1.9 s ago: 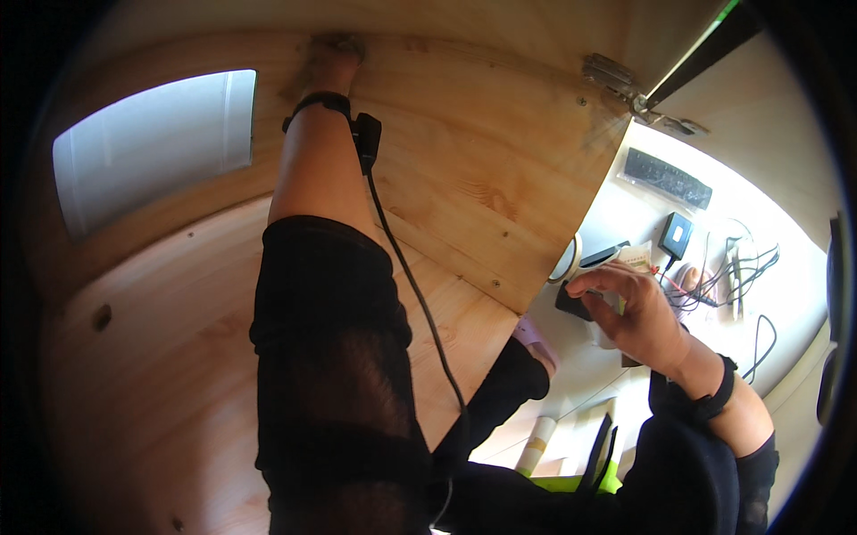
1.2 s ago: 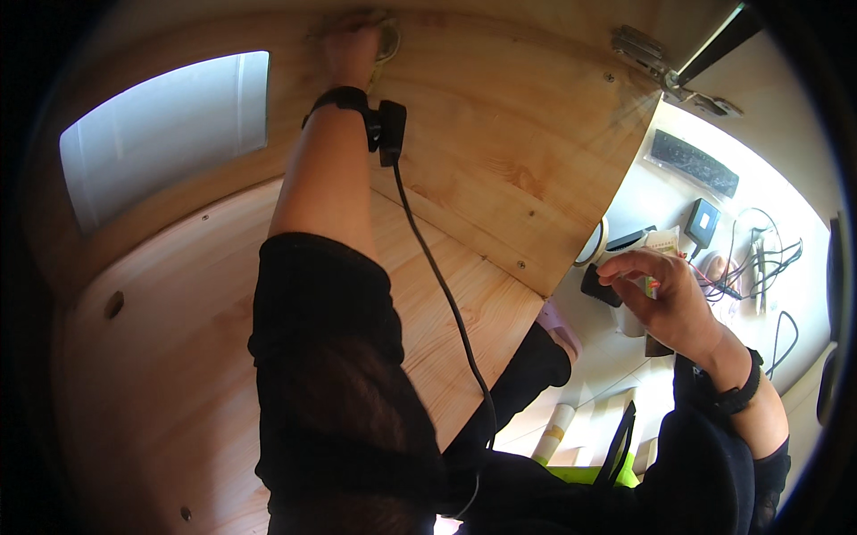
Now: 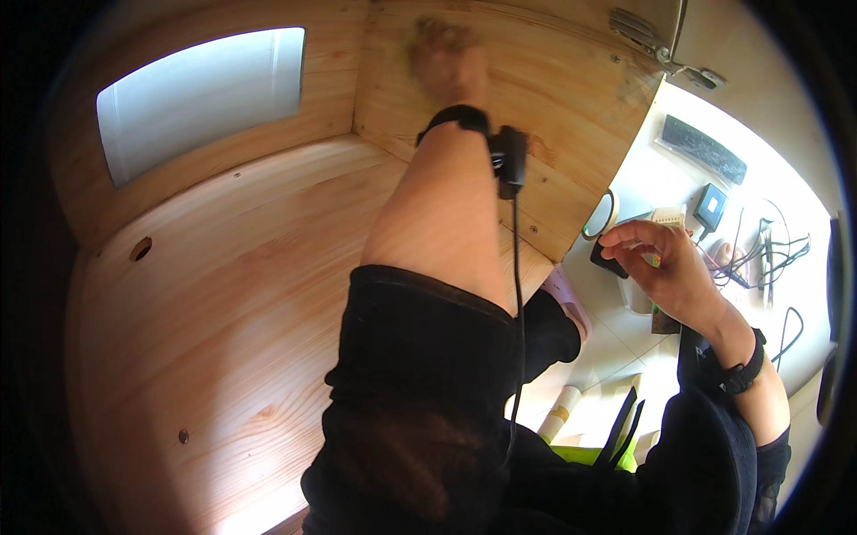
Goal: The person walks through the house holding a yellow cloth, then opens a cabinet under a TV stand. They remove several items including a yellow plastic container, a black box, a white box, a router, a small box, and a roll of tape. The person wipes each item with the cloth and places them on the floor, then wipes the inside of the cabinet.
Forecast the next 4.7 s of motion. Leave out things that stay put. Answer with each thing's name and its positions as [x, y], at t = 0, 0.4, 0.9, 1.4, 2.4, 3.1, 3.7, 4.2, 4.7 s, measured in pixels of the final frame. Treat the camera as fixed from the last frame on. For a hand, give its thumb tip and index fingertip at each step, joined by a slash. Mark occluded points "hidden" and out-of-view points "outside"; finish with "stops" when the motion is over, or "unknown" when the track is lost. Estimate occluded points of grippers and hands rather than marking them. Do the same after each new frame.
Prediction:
yellow cloth: [428, 48] [411, 75] [374, 111] [369, 132] [520, 217] [386, 136] [475, 155] [360, 118] [365, 122]
left hand: [460, 35]/[433, 24] [406, 58]/[378, 68] [368, 105]/[359, 114] [359, 108]/[348, 115] [527, 227]/[499, 196] [398, 134]/[387, 130] [480, 159]/[468, 146] [355, 140]/[352, 120] [371, 120]/[355, 108]
right hand: [621, 252]/[605, 246] [644, 245]/[629, 238] [646, 244]/[630, 238] [665, 236]/[650, 227] [644, 247]/[627, 242] [645, 239]/[629, 233] stops

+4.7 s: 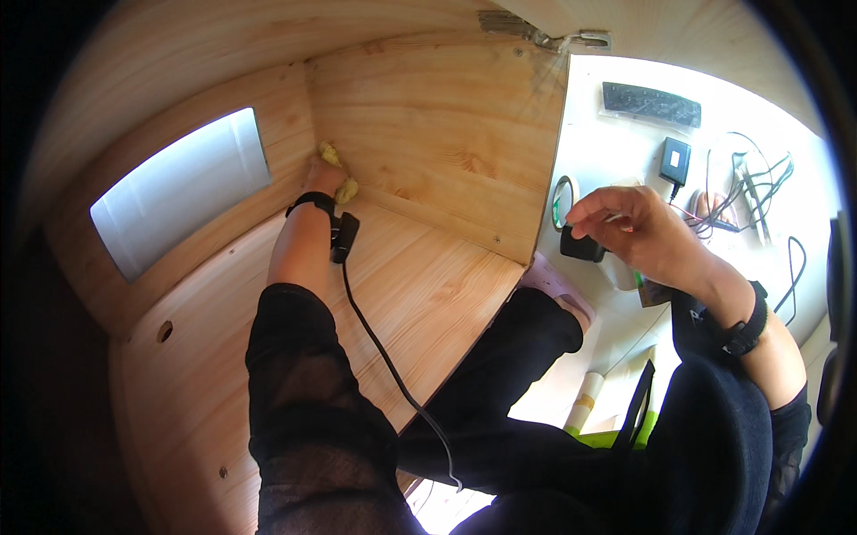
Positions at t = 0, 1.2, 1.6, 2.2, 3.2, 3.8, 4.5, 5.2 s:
yellow cloth: [337, 171] [510, 105] [385, 70] [538, 67] [468, 144] [277, 175] [291, 85] [285, 151]
left hand: [342, 168]/[325, 161] [477, 120]/[489, 84] [383, 63]/[366, 58] [534, 98]/[532, 52] [466, 143]/[457, 114] [280, 166]/[271, 178] [297, 101]/[284, 88] [292, 165]/[278, 153]

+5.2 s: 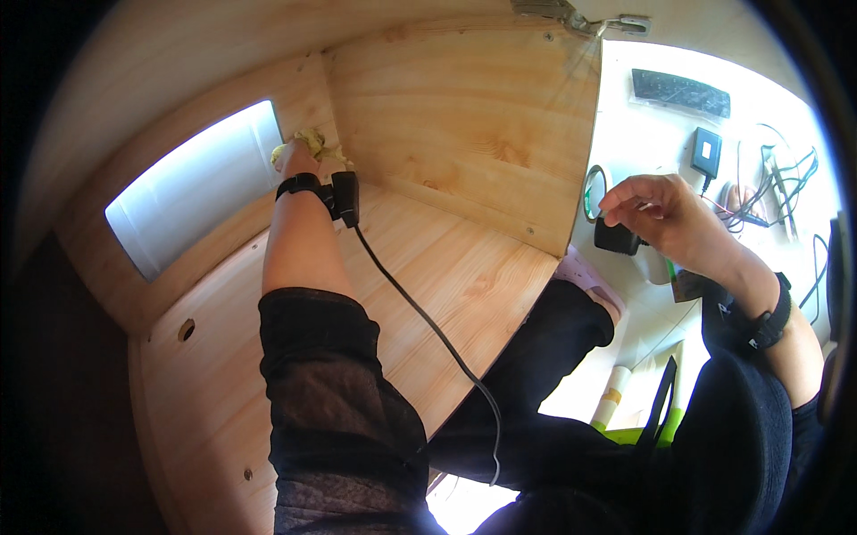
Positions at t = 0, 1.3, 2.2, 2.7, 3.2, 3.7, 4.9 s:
yellow cloth: [307, 144] [141, 141] [322, 63] [333, 59] [383, 67] [545, 38] [457, 81]
left hand: [314, 157]/[299, 146] [187, 134]/[164, 140] [330, 81]/[317, 71] [342, 75]/[319, 62] [388, 58]/[374, 54] [546, 69]/[524, 37] [379, 301]/[411, 233]
right hand: [625, 213]/[605, 211] [624, 213]/[610, 214] [626, 206]/[612, 204] [627, 205]/[614, 203] [622, 218]/[602, 216] [666, 165]/[645, 154] [483, 116]/[449, 44]

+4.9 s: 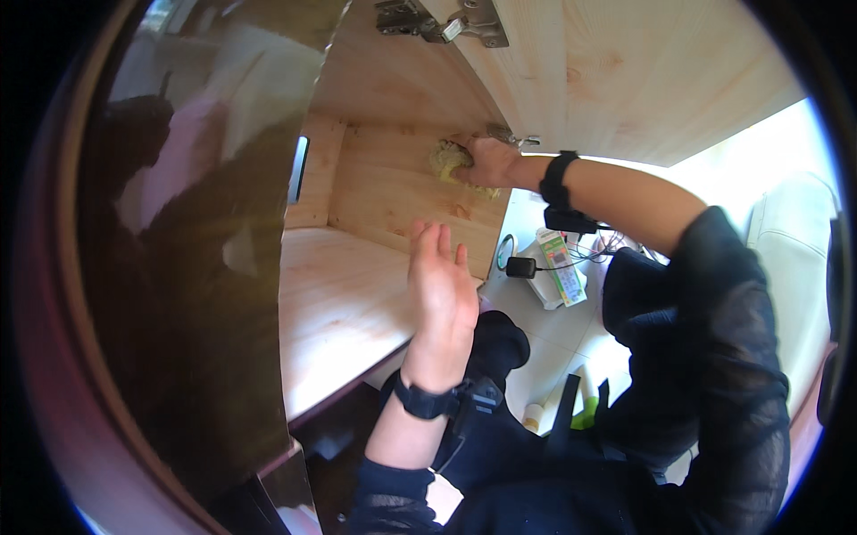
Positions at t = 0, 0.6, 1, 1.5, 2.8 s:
yellow cloth: [451, 162] [422, 207] [382, 177] [398, 144] [480, 172]
left hand: [421, 224]/[427, 214] [329, 260]/[323, 231] [326, 275]/[307, 246] [325, 275]/[316, 243] [350, 244]/[342, 218]
right hand: [461, 180]/[451, 143] [447, 214]/[427, 197] [391, 194]/[379, 182] [398, 164]/[393, 152] [489, 190]/[491, 174]

